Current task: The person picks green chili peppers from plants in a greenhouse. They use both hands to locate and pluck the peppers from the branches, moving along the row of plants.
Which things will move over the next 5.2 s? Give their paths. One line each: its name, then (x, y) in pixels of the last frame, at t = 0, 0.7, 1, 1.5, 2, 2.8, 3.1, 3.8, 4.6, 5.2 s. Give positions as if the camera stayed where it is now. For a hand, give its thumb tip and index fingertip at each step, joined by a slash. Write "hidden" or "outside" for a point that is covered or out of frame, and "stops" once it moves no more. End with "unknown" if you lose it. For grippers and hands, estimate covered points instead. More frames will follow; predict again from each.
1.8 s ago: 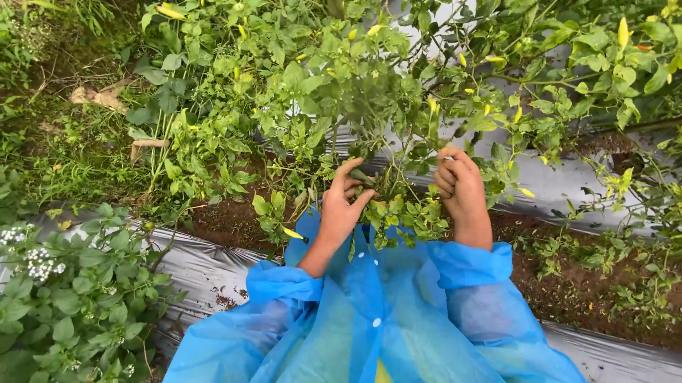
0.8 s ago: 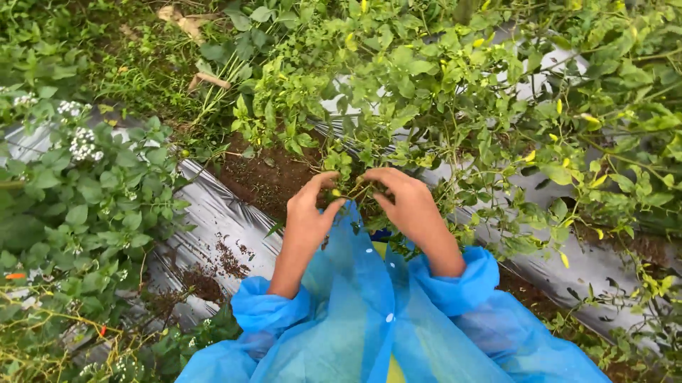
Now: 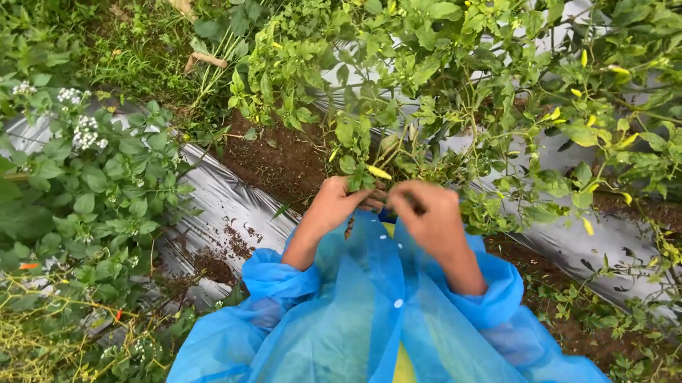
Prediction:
leafy chili branch with a yellow pepper: (360, 170) (373, 170) (371, 179) (354, 172) (333, 180) (316, 183) (311, 176) (293, 153) stops
left hand: (377, 188)/(381, 186) (396, 187)/(383, 206) (398, 188)/(385, 201) (374, 185)/(362, 199) (337, 201)/(329, 197) (317, 206)/(308, 208) (311, 204)/(303, 203) (290, 188)/(278, 176) (292, 177)/(286, 174) (294, 180)/(284, 173)
right hand: (391, 194)/(389, 194) (374, 217)/(365, 206) (394, 214)/(382, 207) (388, 217)/(368, 204) (434, 187)/(420, 174) outside outside outside outside outside

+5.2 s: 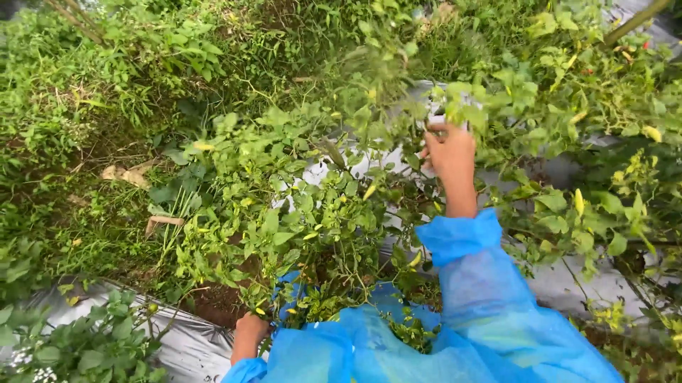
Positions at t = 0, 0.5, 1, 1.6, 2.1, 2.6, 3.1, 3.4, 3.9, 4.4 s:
leafy chili branch with a yellow pepper: (261, 298) (261, 291) (253, 292) (256, 292) (247, 330) stops
long leafy chili branch: hidden hidden hidden hidden (377, 99) (402, 116) (424, 132) (433, 149) (439, 171) (447, 189)
small withered chili pepper: hidden (452, 136) (513, 126) hidden hidden hidden hidden hidden hidden hidden
left hand: (264, 330)/(254, 324) (263, 323)/(262, 329) (252, 320)/(252, 333) (259, 320)/(261, 325) (229, 323)/(232, 315) (411, 120)/(388, 89) (429, 141)/(417, 129) (436, 159)/(422, 145) (438, 177)/(426, 165) (432, 185)/(436, 176)
right hand: (427, 136)/(432, 126) (445, 140)/(446, 140) (509, 131)/(503, 138) (441, 146)/(449, 139) (468, 137)/(468, 143) (453, 123)/(454, 113) (483, 143)/(491, 122) (475, 148)/(488, 132) (477, 176)/(476, 175) (526, 229)/(517, 223)

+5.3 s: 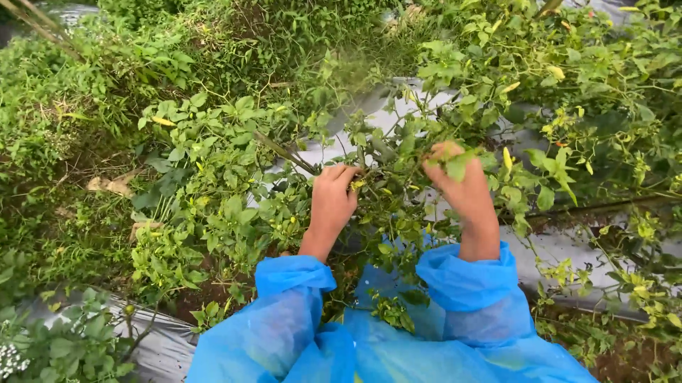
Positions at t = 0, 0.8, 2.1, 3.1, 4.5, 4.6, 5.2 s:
long leafy chili branch: (371, 179) (376, 179) (362, 194) (350, 193) (349, 193) (351, 192) (359, 216)
left hand: (349, 187)/(360, 174) (356, 178)/(361, 168) (343, 211)/(343, 194) (335, 211)/(331, 196) (334, 207)/(328, 191) (338, 206)/(333, 192) (344, 227)/(344, 214)
right hand: (424, 170)/(430, 172) (428, 174)/(425, 173) (466, 122)/(471, 107) (482, 102)/(484, 107) (410, 119)/(401, 119) (394, 123)/(394, 118) (393, 112)/(394, 126)

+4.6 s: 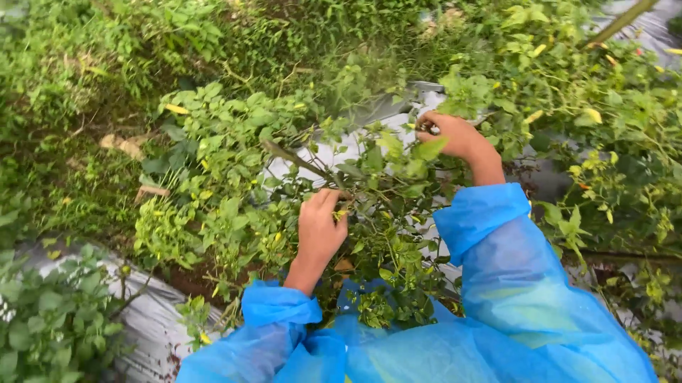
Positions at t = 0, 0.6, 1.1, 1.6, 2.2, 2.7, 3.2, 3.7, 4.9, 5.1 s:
long leafy chili branch: (360, 198) (362, 223) (319, 262) (306, 263) (282, 274) (254, 279) (232, 280) (247, 286) (260, 263) (255, 260)
left hand: (344, 211)/(342, 195) (347, 233)/(350, 220) (301, 259)/(306, 250) (289, 266)/(296, 250) (274, 265)/(281, 255) (241, 273)/(254, 257) (218, 271)/(236, 256) (234, 277)/(250, 260) (247, 257)/(263, 241) (245, 249)/(258, 235)
right hand: (416, 136)/(417, 129) (417, 123)/(416, 137) (334, 149)/(324, 143) (323, 149)/(333, 150) (304, 197)/(309, 197) (278, 165)/(283, 157) (285, 171)/(289, 173) (273, 167)/(287, 162) (274, 155)/(285, 154) (274, 163)/(272, 161)

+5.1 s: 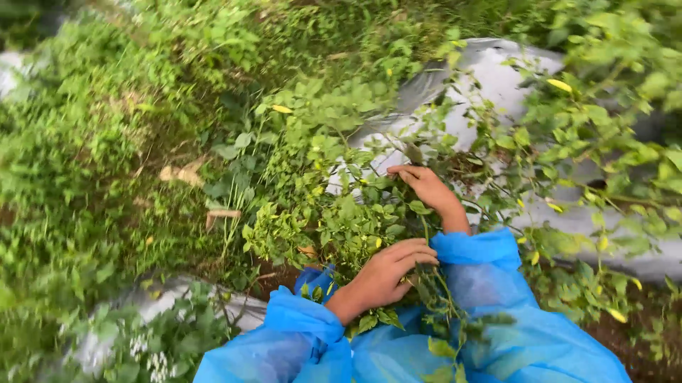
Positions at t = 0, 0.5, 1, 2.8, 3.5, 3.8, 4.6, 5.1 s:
long leafy chili branch: (437, 287) (412, 255) hidden hidden hidden hidden hidden hidden
left hand: (415, 276)/(435, 262) (394, 267)/(409, 256) (279, 236)/(267, 212) (335, 202)/(333, 189) outside outside (312, 102)/(319, 102) (303, 136)/(303, 141)
right hand: (400, 175)/(389, 172) (484, 244)/(480, 233) (535, 323)/(525, 318) unknown

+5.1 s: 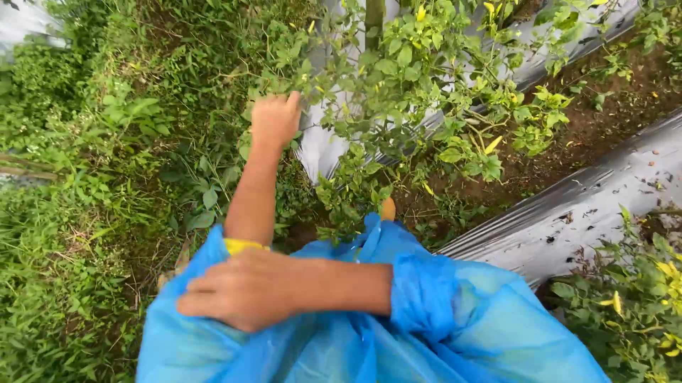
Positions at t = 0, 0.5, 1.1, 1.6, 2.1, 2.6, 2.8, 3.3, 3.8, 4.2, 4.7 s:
chili branch with curled leaves: (350, 197) (350, 197) (354, 206) (336, 206) (338, 210) (333, 212) (330, 211) (351, 205) (335, 195) (348, 190) (355, 191)
left hand: (279, 93)/(281, 99) (338, 199)/(316, 184) (353, 226)/(345, 239) (326, 198)/(334, 201) (332, 203)/(332, 204) (327, 208)/(329, 209) (327, 208)/(328, 208) (346, 222)/(345, 219) (321, 194)/(318, 195) (270, 131)/(257, 114) (265, 133)/(257, 128)
right hand: (213, 305)/(202, 301) (409, 170)/(409, 170) (425, 142)/(429, 146) (442, 180)/(436, 180) (441, 169)/(425, 174) (434, 170)/(429, 168) (426, 177)/(429, 171) (390, 196)/(394, 192) (321, 205)/(337, 211) (334, 204)/(356, 217) (357, 203)/(374, 210)

